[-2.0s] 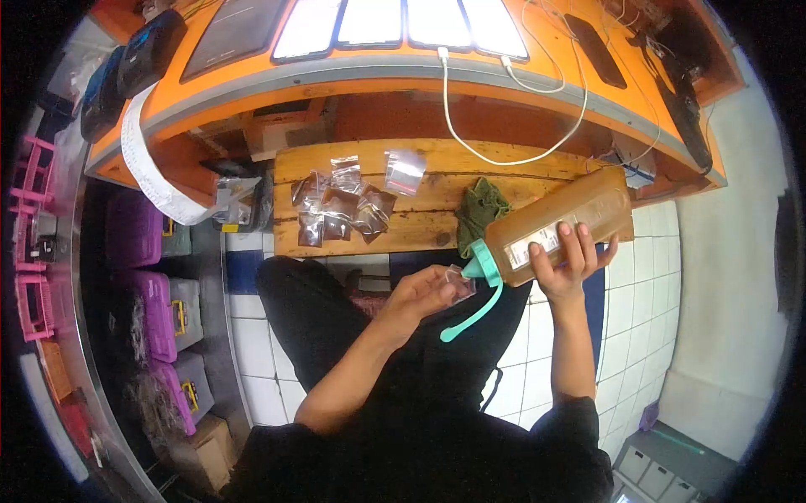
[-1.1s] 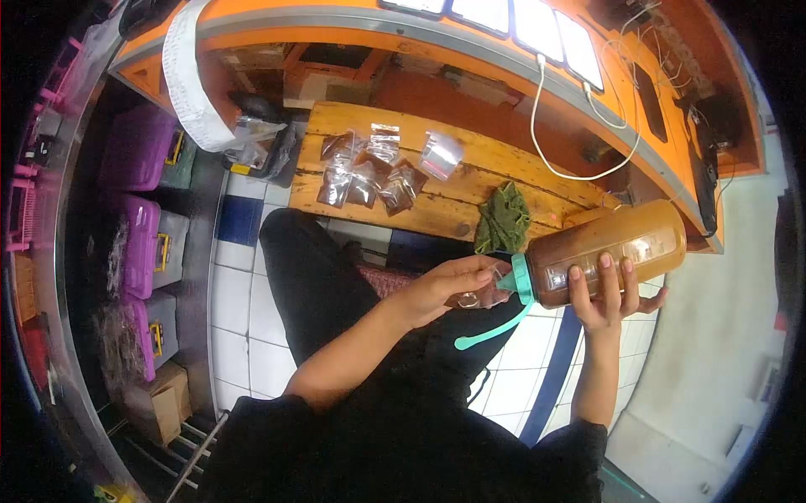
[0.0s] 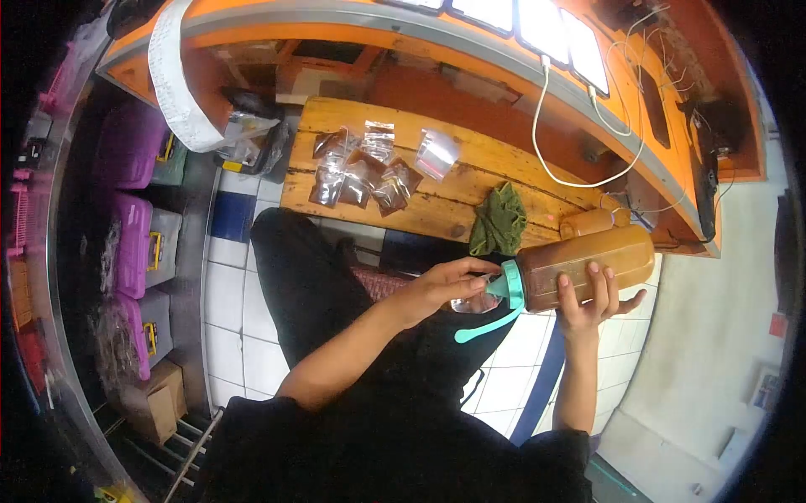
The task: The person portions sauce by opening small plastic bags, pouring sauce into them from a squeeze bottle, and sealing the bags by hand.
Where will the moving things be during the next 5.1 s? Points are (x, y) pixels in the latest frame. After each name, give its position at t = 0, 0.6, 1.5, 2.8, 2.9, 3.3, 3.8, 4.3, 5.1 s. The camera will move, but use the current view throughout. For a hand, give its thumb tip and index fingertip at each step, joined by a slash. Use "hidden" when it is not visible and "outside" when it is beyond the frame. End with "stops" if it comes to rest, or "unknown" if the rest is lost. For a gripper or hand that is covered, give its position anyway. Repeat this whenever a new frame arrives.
large sauce squeeze bottle with teal cap: (577, 269) (560, 252) (571, 210) stops
small clear zip bag: (475, 297) (447, 278) (436, 268) (369, 248) (355, 219) (324, 175) (331, 160) stops
small clear zip bag: hidden hidden hidden hidden hidden (433, 150) (442, 239) (407, 275) (405, 293)
left hand: (484, 283)/(496, 272) (458, 264)/(477, 256) (447, 258)/(464, 250) (347, 230)/(348, 232) (323, 199)/(326, 202) (337, 177)/(331, 166) (436, 230)/(423, 204) (393, 242)/(384, 238) (400, 283)/(404, 287)
right hand: (559, 275)/(562, 277) (533, 259)/(573, 243) (466, 285)/(474, 269) (390, 241)/(404, 220) (391, 200)/(400, 185) (430, 163)/(432, 161) (447, 235)/(440, 229) (413, 278)/(411, 267) (406, 291)/(414, 267)

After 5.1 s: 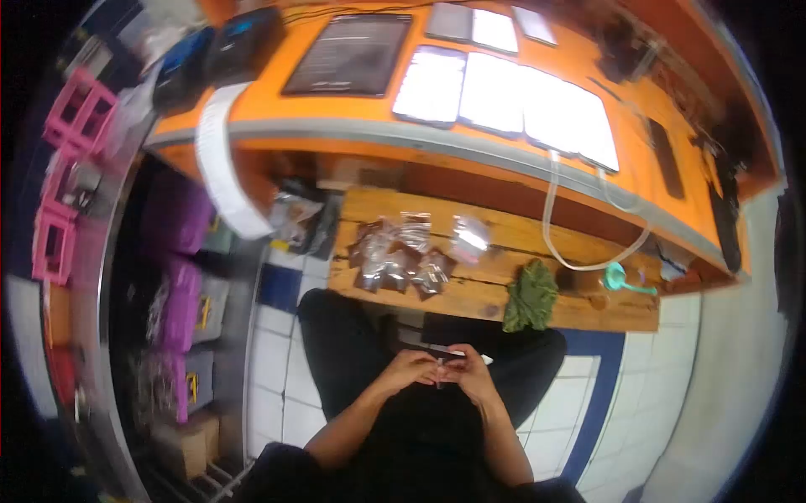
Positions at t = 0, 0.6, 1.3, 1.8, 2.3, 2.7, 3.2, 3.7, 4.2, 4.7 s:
large sauce squeeze bottle with teal cap: (597, 278) (597, 278) (597, 278) (597, 278) (597, 278) (597, 278) (597, 278) (597, 278) (598, 279) (591, 311)
small clear zip bag: (440, 371) (443, 368) (432, 381) (521, 374) (544, 358) (497, 380) (467, 401) (466, 400) (467, 366) (512, 355)
left hand: (436, 363)/(439, 365) (433, 372)/(430, 367) (426, 376)/(427, 376) (527, 325)/(532, 307) (548, 304)/(546, 277) (495, 394)/(509, 362) (462, 413)/(477, 379) (468, 416)/(480, 383) (475, 373)/(473, 350) (510, 359)/(516, 346)
right hand: (441, 370)/(448, 348) (445, 373)/(454, 357) (431, 398)/(441, 390) (536, 377)/(530, 367) (558, 365)/(544, 354) (515, 369)/(493, 381) (486, 392)/(455, 402) (487, 387)/(453, 394) (585, 280)/(619, 285) (591, 322)/(604, 317)

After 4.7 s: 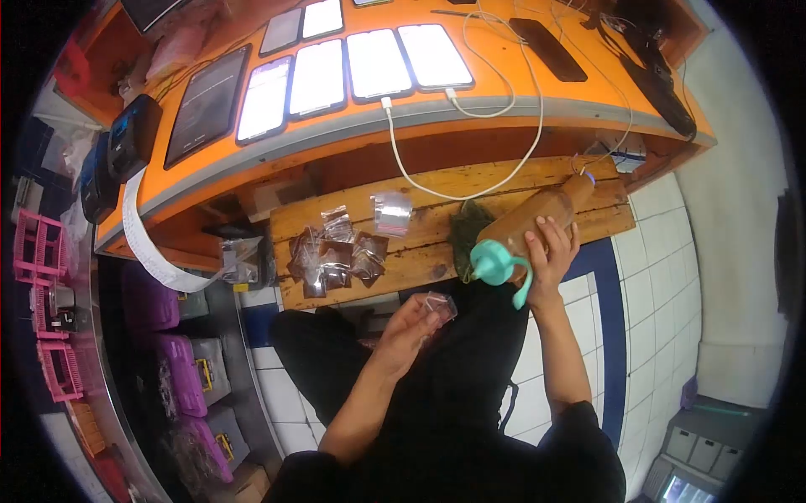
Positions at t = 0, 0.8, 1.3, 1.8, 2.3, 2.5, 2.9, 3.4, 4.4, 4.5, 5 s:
large sauce squeeze bottle with teal cap: (521, 233) (560, 247) (551, 257) (547, 258) (538, 260) (538, 261) (520, 253) (545, 185) (533, 194) stops
small clear zip bag: (437, 309) (453, 330) (440, 336) (437, 338) (436, 335) (437, 332) (435, 321) (403, 318) (388, 347) stops
left hand: (434, 314)/(440, 299) (450, 307)/(469, 310) (441, 312)/(464, 309) (437, 312)/(461, 316) (435, 313)/(458, 316) (435, 312)/(456, 314) (425, 309)/(445, 308) (376, 304)/(407, 302) (376, 344)/(378, 341) (372, 345)/(374, 346) (365, 351)/(365, 348)
right hand: (520, 245)/(527, 234) (527, 276)/(518, 293) (508, 288)/(500, 302) (510, 286)/(497, 298) (510, 290)/(500, 297) (517, 286)/(512, 289) (512, 267)/(528, 239) (525, 187)/(562, 183) (393, 352)/(400, 344) (386, 352)/(390, 337) (382, 353)/(392, 325)

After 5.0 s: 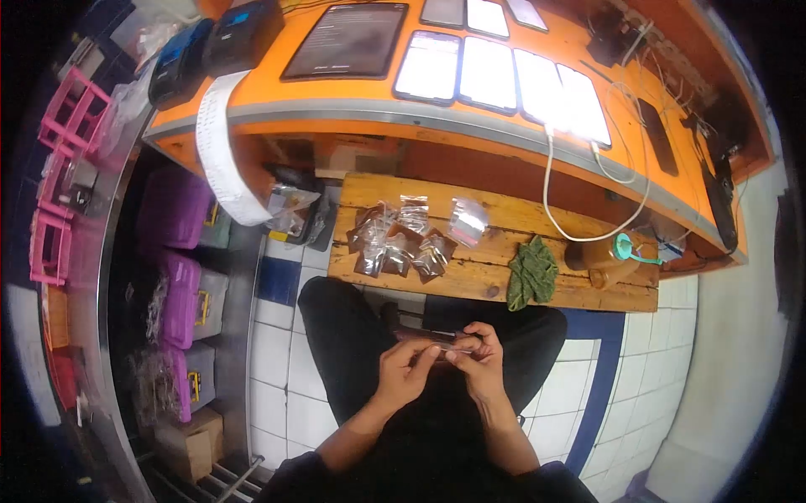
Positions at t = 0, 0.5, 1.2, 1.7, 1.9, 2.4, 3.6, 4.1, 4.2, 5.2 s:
small clear zip bag: (447, 348) (429, 311) (373, 209) stops
small clear zip bag: hidden hidden (471, 220) (444, 337) (437, 347) (465, 314) (447, 334) (433, 359) (432, 366) (456, 361)
left hand: (435, 348)/(433, 345) (414, 297)/(415, 296) (428, 280)/(425, 270) (450, 321)/(445, 320) (440, 326)/(436, 327) (461, 284)/(453, 288) (442, 338)/(444, 341) (432, 345)/(428, 351) (433, 353)/(431, 359) (459, 376)/(459, 344)
right hand: (449, 354)/(466, 330) (451, 308)/(458, 295) (476, 237)/(477, 231) (459, 320)/(451, 319) (446, 336)/(443, 334) (468, 331)/(470, 329) (450, 343)/(460, 324) (424, 390)/(432, 382) (424, 395)/(431, 384) (466, 344)/(452, 360)

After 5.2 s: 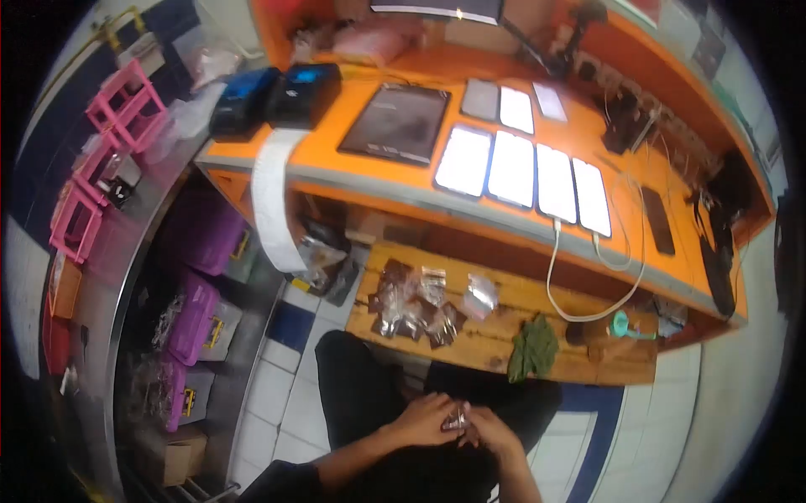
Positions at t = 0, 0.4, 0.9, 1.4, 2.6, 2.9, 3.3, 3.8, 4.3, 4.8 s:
large sauce squeeze bottle with teal cap: (597, 331) (597, 331) (597, 331) (597, 331) (597, 331) (601, 329) (582, 367) (586, 373) (583, 381) (578, 386)
small clear zip bag: (456, 419) (432, 401) (412, 379) (414, 367) (419, 384) (468, 398) (513, 397) (500, 408) (496, 414) (493, 416)
left hand: (456, 432)/(460, 404) (441, 409)/(437, 385) (417, 383)/(426, 378) (413, 367)/(426, 368) (422, 386)/(428, 380) (470, 400)/(473, 392) (513, 401)/(517, 390) (499, 395)/(515, 403) (496, 403)/(513, 412) (496, 404)/(511, 414)
right hand: (466, 404)/(451, 418) (436, 389)/(426, 396) (490, 259)/(488, 257) (519, 263)/(517, 260) (583, 334)/(608, 346) (584, 331)/(611, 331) (570, 376)/(572, 374) (567, 386)/(563, 392) (561, 396)/(560, 398) (566, 393)/(558, 401)

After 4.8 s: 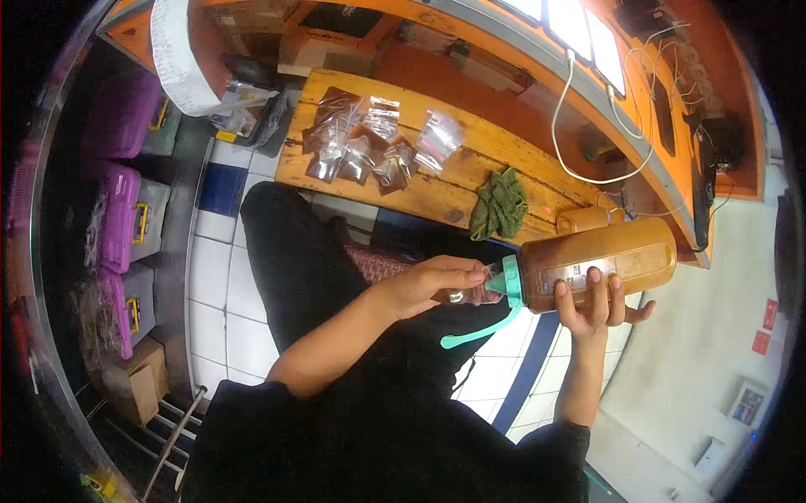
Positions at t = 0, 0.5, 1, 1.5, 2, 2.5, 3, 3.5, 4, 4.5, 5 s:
large sauce squeeze bottle with teal cap: (589, 267) (579, 258) (549, 260) (573, 219) (569, 196) stops
small clear zip bag: (471, 289) (465, 285) (458, 286) (441, 266) (410, 256) (414, 262) (414, 260) (427, 268) (437, 275) (425, 250) (348, 122)
left hand: (478, 274)/(493, 288) (476, 267)/(476, 289) (465, 269)/(481, 283) (441, 245)/(462, 255) (402, 232)/(429, 243) (413, 241)/(430, 252) (410, 251)/(418, 244) (418, 262)/(416, 255) (424, 270)/(422, 268) (406, 239)/(404, 240) (367, 126)/(363, 120)
right hand: (564, 271)/(562, 282) (554, 273)/(553, 275) (531, 266)/(556, 265) (563, 217)/(601, 224) (562, 191)/(587, 205) (419, 274)/(427, 252) (425, 262)/(430, 255) (427, 272)/(443, 251) (439, 280)/(454, 253) (446, 250)/(460, 239) (435, 163)/(443, 150)

